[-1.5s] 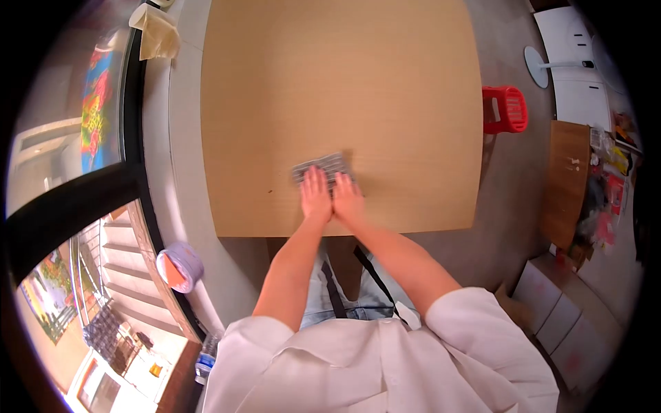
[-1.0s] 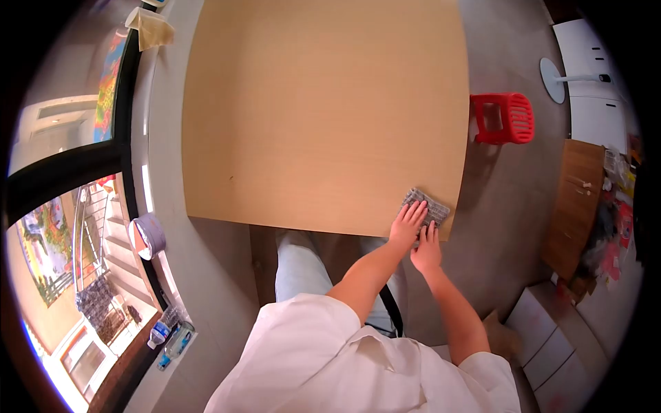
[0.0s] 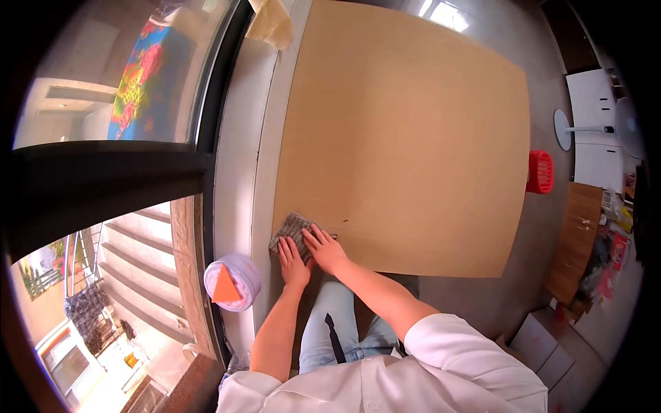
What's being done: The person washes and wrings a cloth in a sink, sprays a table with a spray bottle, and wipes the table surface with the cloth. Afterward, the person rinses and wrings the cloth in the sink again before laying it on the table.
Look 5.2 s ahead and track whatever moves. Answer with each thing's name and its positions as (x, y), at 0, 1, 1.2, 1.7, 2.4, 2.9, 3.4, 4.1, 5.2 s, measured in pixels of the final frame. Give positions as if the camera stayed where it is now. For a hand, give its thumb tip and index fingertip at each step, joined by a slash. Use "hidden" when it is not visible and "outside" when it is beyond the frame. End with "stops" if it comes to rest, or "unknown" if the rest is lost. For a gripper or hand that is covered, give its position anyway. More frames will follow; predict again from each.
gray striped cloth: (294, 236) (413, 247) (417, 248) (436, 262) (438, 211) (432, 225) (425, 207) (478, 250) (308, 222)
left hand: (312, 259)/(288, 239) (411, 267)/(411, 260) (423, 259)/(421, 252) (438, 237)/(436, 230) (424, 244)/(424, 236) (414, 238)/(416, 227) (417, 226)/(420, 206) (474, 263)/(480, 247) (308, 246)/(296, 229)
right hand: (315, 255)/(306, 237) (416, 270)/(422, 258) (426, 263)/(427, 257) (457, 241)/(457, 233) (450, 243)/(449, 238) (445, 237)/(444, 229) (425, 233)/(427, 212) (468, 266)/(480, 250) (307, 246)/(300, 227)

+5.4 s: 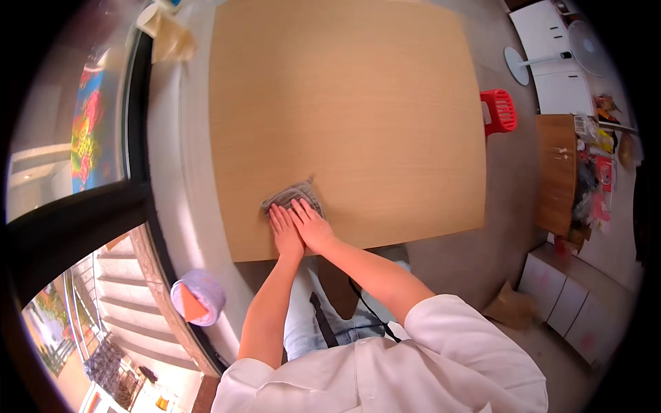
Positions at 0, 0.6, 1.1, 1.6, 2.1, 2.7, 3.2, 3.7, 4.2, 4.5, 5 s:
gray striped cloth: (292, 202) (477, 170) (451, 206) (275, 219) (339, 224) (470, 215) (472, 193) (469, 137) (456, 62) (438, 28) (424, 14)
left hand: (295, 224)/(280, 207) (471, 187)/(472, 168) (443, 228)/(445, 208) (275, 246)/(259, 226) (337, 248)/(326, 230) (465, 232)/(463, 213) (469, 211)/(465, 194) (472, 155)/(463, 139) (465, 76)/(452, 63) (451, 41)/(436, 32) (437, 21)/(427, 22)
right hand: (298, 227)/(292, 209) (471, 193)/(475, 173) (441, 232)/(447, 211) (278, 246)/(271, 227) (343, 255)/(338, 237) (467, 239)/(468, 222) (474, 214)/(472, 201) (480, 159)/(473, 143) (473, 78)/(462, 68) (461, 38)/(447, 33) (447, 16)/(435, 16)

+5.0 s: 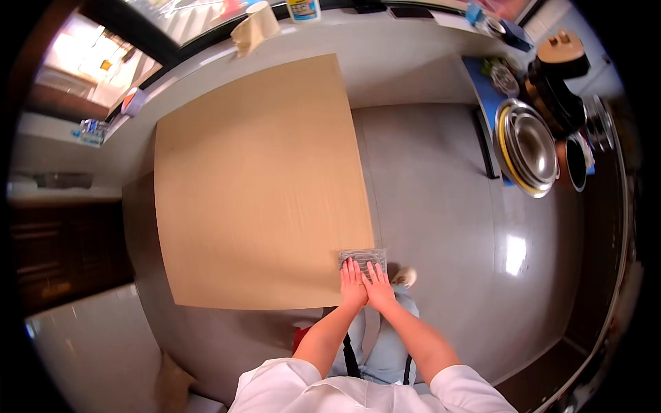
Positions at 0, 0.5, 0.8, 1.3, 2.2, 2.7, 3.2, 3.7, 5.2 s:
gray striped cloth: (364, 261) (353, 250) (347, 244) (329, 149) (315, 73) (288, 123) (305, 268) (273, 172) (312, 229)
left hand: (361, 279)/(349, 262) (373, 266)/(346, 260) (372, 250)/(345, 254) (351, 156)/(325, 162) (329, 72)/(310, 77) (303, 126)/(285, 131) (327, 263)/(308, 280) (293, 174)/(275, 182) (337, 222)/(314, 241)
right hand: (366, 290)/(359, 273) (370, 270)/(358, 259) (371, 253)/(357, 249) (351, 150)/(336, 150) (337, 71)/(319, 70) (312, 119)/(291, 122) (326, 263)/(312, 268) (295, 162)/(278, 163) (334, 222)/(318, 225)

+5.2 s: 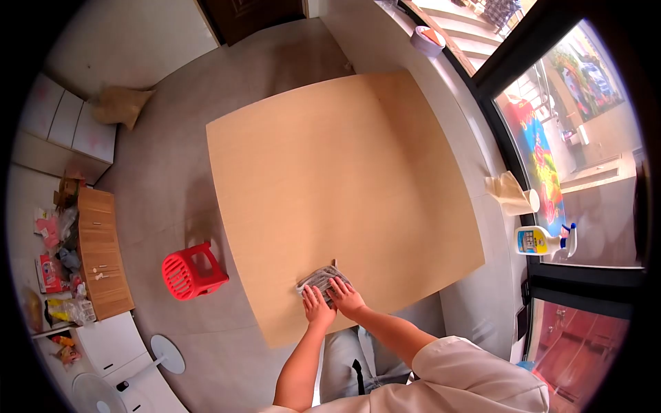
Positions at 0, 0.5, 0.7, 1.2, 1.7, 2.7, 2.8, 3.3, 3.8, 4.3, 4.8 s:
gray striped cloth: (323, 283) (353, 309) (352, 311) (287, 292) (260, 252) (285, 154) (283, 154) (278, 150) (334, 96) (309, 79) (235, 115)
left hand: (335, 304)/(312, 287) (356, 329)/(344, 308) (351, 331)/(342, 309) (281, 315)/(278, 289) (249, 272)/(253, 246) (274, 155)/(285, 147) (273, 154)/(285, 148) (270, 145)/(285, 142) (325, 91)/(339, 91) (308, 73)/(319, 72) (247, 105)/(253, 114)
right hand: (335, 303)/(328, 290) (358, 331)/(355, 317) (351, 333)/(352, 319) (279, 318)/(287, 301) (248, 275)/(258, 260) (262, 160)/(277, 155) (260, 156)/(277, 155) (257, 144)/(272, 149) (315, 93)/(327, 95) (304, 73)/(310, 76) (238, 123)/(245, 123)

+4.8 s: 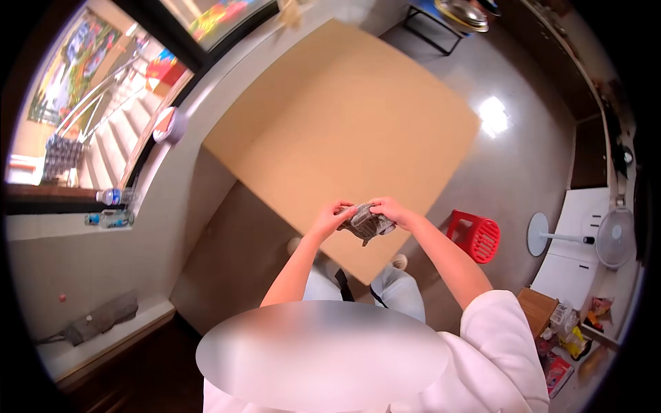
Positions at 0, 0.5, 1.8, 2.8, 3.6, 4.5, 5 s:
gray striped cloth: (365, 222) (525, 218) (570, 93) (547, 26) outside outside outside
left hand: (354, 209)/(353, 207) (518, 198)/(514, 195) (564, 87)/(562, 85) (549, 22)/(549, 22) outside outside outside
right hand: (372, 211)/(364, 210) (540, 215)/(532, 212) (577, 94)/(573, 92) (550, 31)/(550, 33) outside outside outside

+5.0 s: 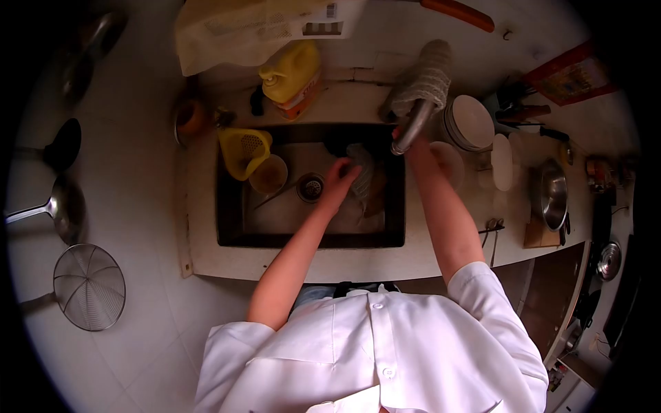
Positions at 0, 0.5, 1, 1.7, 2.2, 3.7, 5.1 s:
left hand: (359, 167)/(352, 161) (362, 170)/(364, 158) (369, 169)/(360, 165) (365, 188)/(360, 166) (362, 172)/(356, 158) (344, 160)/(339, 162) (369, 164)/(362, 168)
right hand: (412, 122)/(404, 122) (383, 161)/(383, 157) (370, 179)/(372, 166) (377, 162)/(375, 158) (380, 167)/(369, 168) (375, 163)/(379, 161) (366, 162)/(359, 175)

